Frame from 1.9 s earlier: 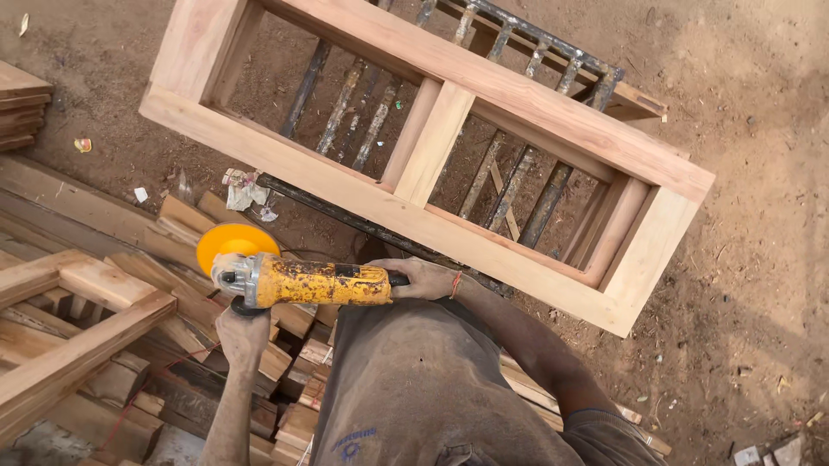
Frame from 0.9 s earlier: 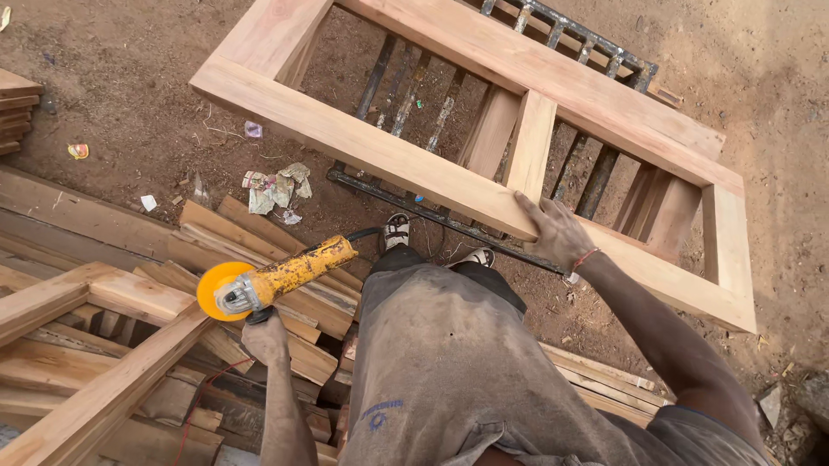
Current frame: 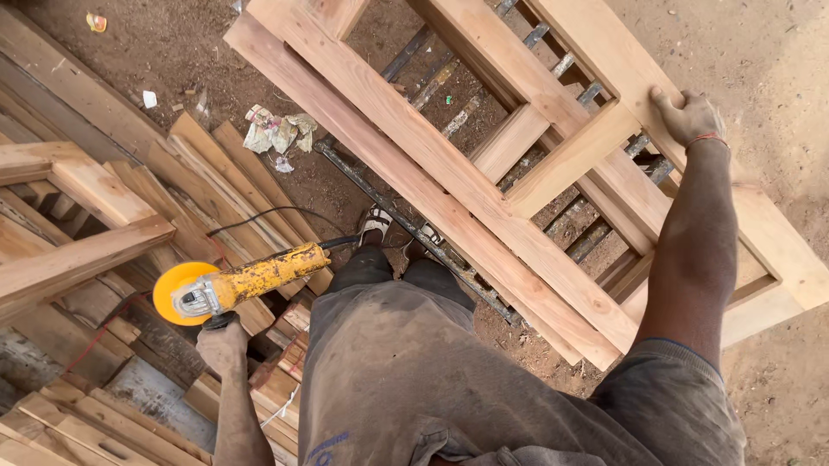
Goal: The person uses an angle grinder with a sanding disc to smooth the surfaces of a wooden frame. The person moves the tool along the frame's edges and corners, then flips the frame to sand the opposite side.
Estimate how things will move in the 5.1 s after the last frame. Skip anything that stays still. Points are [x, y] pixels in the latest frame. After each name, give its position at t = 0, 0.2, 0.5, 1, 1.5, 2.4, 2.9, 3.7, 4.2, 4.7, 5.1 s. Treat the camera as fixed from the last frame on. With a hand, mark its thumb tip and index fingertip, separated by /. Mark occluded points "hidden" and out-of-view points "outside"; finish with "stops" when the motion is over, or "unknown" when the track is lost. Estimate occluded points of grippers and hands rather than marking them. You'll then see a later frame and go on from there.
yellow angle grinder with sanding disc: [238, 286] [235, 328] [252, 343] [243, 262] [255, 246] [286, 221] [352, 224] [541, 368] [586, 407] [566, 391] [568, 384]
wooden frame with crossbar: [571, 160] [554, 164] [551, 169] [548, 172] [533, 185] [526, 198] stops
left hand: [230, 312]/[221, 323] [235, 346]/[229, 361] [258, 354]/[250, 367] [235, 290]/[227, 303] [244, 273]/[237, 276] [270, 231]/[262, 227] [326, 225]/[317, 218] [522, 354]/[510, 342] [563, 386]/[553, 374] [544, 377]/[531, 366] [550, 369]/[536, 357]
right hand: [650, 88]/[679, 94] [600, 116]/[650, 100] [538, 170]/[589, 147] [489, 255]/[513, 218] [403, 206]/[443, 165] [347, 275]/[373, 243] [387, 303]/[418, 277] [550, 378]/[545, 370] [596, 417]/[578, 415] [579, 405]/[574, 397] [581, 397]/[577, 390]

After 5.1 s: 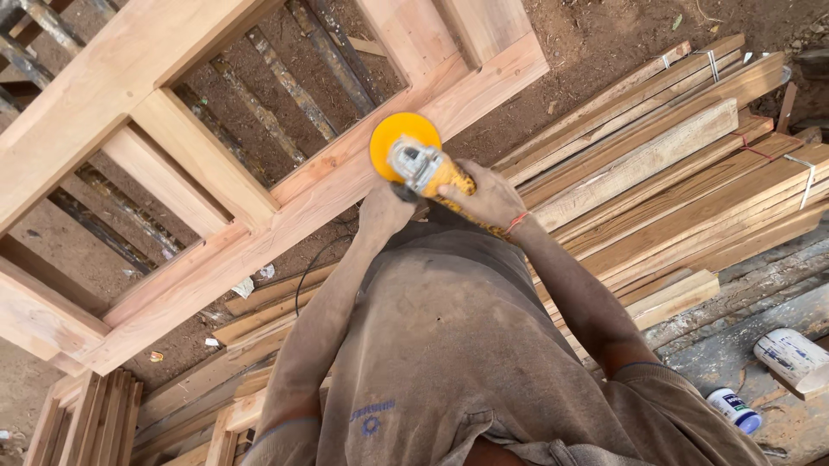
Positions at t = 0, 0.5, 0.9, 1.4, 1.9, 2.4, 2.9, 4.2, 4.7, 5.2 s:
yellow angle grinder with sanding disc: [442, 179] [532, 133] [511, 111] [529, 83] [536, 126] [531, 106] outside [211, 49] outside outside
left hand: [418, 194]/[403, 199] [490, 131]/[480, 131] [475, 117]/[453, 116] [491, 83]/[469, 79] [488, 114]/[478, 111] [478, 102]/[471, 98] outside [198, 82]/[189, 101] outside outside
right hand: [438, 193]/[458, 164] [537, 133]/[549, 125] [519, 114]/[531, 109] [537, 80]/[544, 85] [544, 122]/[553, 122] [533, 115]/[550, 105] outside [191, 55]/[235, 32] outside outside

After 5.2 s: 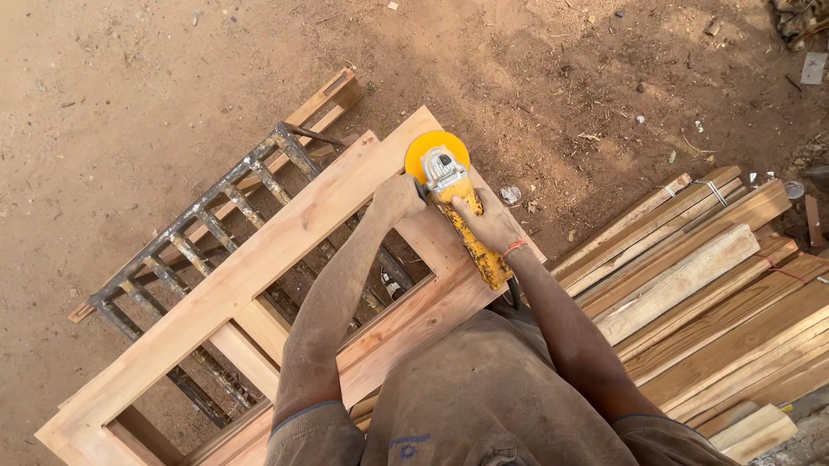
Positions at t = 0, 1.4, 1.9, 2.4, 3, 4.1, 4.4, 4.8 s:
yellow angle grinder with sanding disc: [456, 198] [384, 204] [483, 215] [471, 211] [373, 212] [362, 236] [440, 189] [382, 232]
left hand: [417, 194]/[410, 191] [362, 208]/[354, 198] [439, 211]/[429, 209] [425, 205]/[419, 198] [335, 219]/[329, 218] [342, 251]/[339, 256] [410, 206]/[406, 205] [352, 242]/[349, 234]
right hand: [452, 196]/[471, 176] [381, 208]/[402, 193] [476, 210]/[492, 200] [469, 207]/[482, 206] [365, 215]/[385, 205] [348, 252]/[381, 229] [429, 198]/[456, 181] [367, 239]/[385, 223]

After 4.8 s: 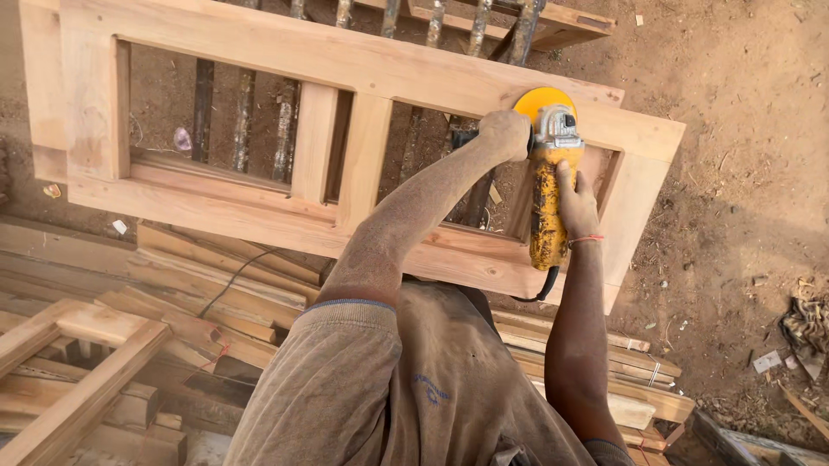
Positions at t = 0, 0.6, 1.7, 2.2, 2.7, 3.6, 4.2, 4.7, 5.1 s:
yellow angle grinder with sanding disc: [554, 168] [329, 107] [396, 303] [271, 278] [85, 223] [82, 199] [87, 125] [121, 45] [96, 50]
left hand: [515, 147]/[514, 139] [298, 104]/[289, 103] [368, 283]/[366, 278] [247, 266]/[242, 263] [74, 231]/[70, 233] [71, 215]/[70, 222] [77, 141]/[77, 145] [108, 51]/[112, 45] [78, 60]/[81, 59]
right hand: [563, 162]/[563, 165] [306, 102]/[347, 118] [389, 312]/[404, 316] [253, 285]/[290, 277] [45, 231]/[105, 219] [36, 206]/[95, 198] [39, 125]/[110, 135] [60, 37]/[135, 50] [40, 45]/[117, 59]

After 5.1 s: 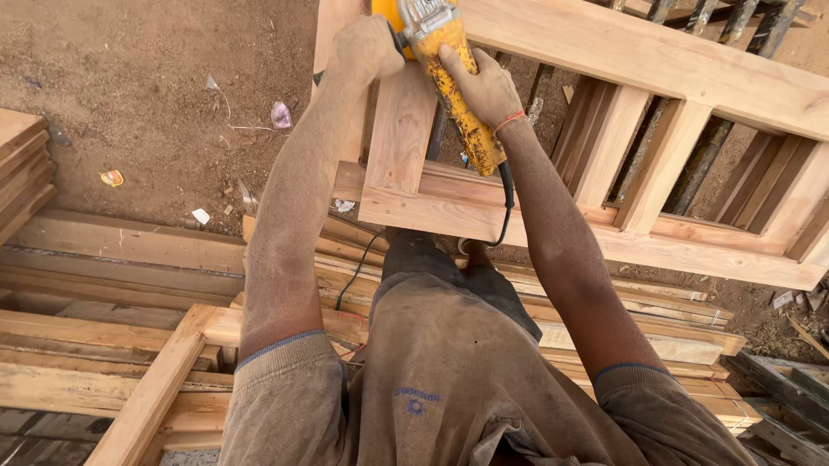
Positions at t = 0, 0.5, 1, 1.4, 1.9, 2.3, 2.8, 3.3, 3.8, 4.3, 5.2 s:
yellow angle grinder with sanding disc: [442, 52] [428, 194] [433, 264] [422, 187] [468, 265] [587, 284] [683, 311] [513, 334] [514, 351] [460, 338] [297, 358]
left hand: [385, 58]/[378, 54] [385, 201]/[376, 199] [402, 271]/[388, 272] [383, 201]/[373, 202] [432, 268]/[419, 270] [554, 278]/[536, 281] [653, 286]/[649, 279] [487, 349]/[468, 348] [486, 361]/[469, 358] [456, 367]/[443, 366] [304, 383]/[303, 383]
right hand: [449, 57]/[465, 63] [427, 203]/[448, 187] [431, 282]/[446, 255] [422, 208]/[445, 197] [468, 281]/[481, 258] [595, 292]/[602, 275] [700, 316]/[674, 310] [584, 355]/[558, 323] [616, 376]/[589, 338] [578, 313]/[572, 293] [484, 171]/[478, 161]

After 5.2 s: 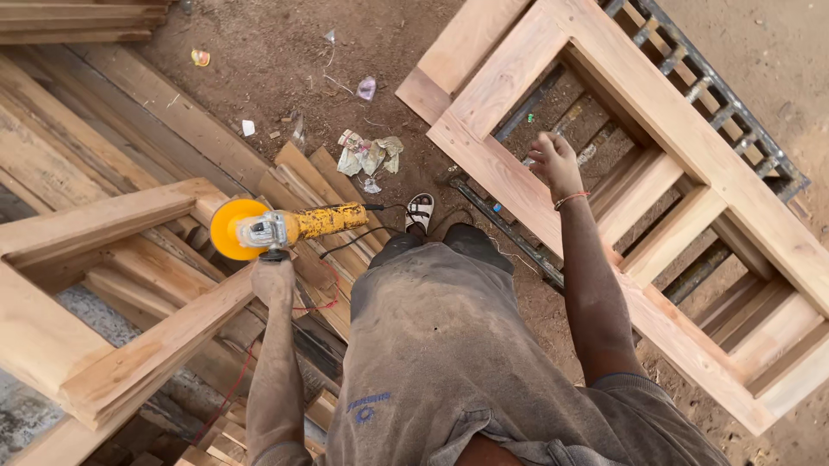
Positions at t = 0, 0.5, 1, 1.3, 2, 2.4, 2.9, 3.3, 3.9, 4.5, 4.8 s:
yellow angle grinder with sanding disc: [289, 228] [254, 234] [206, 182] [175, 161] [178, 139] [163, 129] [110, 100] [104, 103] [161, 95] [189, 34] [193, 38]
wooden frame with crossbar: [674, 236] [676, 236] [609, 163] [584, 96] outside outside outside outside outside outside hidden
left hand: [282, 251]/[277, 257] [251, 260]/[251, 270] [197, 203]/[200, 216] [163, 181]/[168, 197] [173, 157]/[172, 176] [156, 147]/[162, 163] [111, 109]/[123, 132] [111, 119]/[119, 136] [168, 91]/[189, 100] [195, 29]/[213, 15] [199, 35]/[220, 14]
right hand: [543, 135]/[538, 135] [524, 46]/[536, 66] [513, 24]/[506, 56] outside/[528, 30] outside outside outside unknown

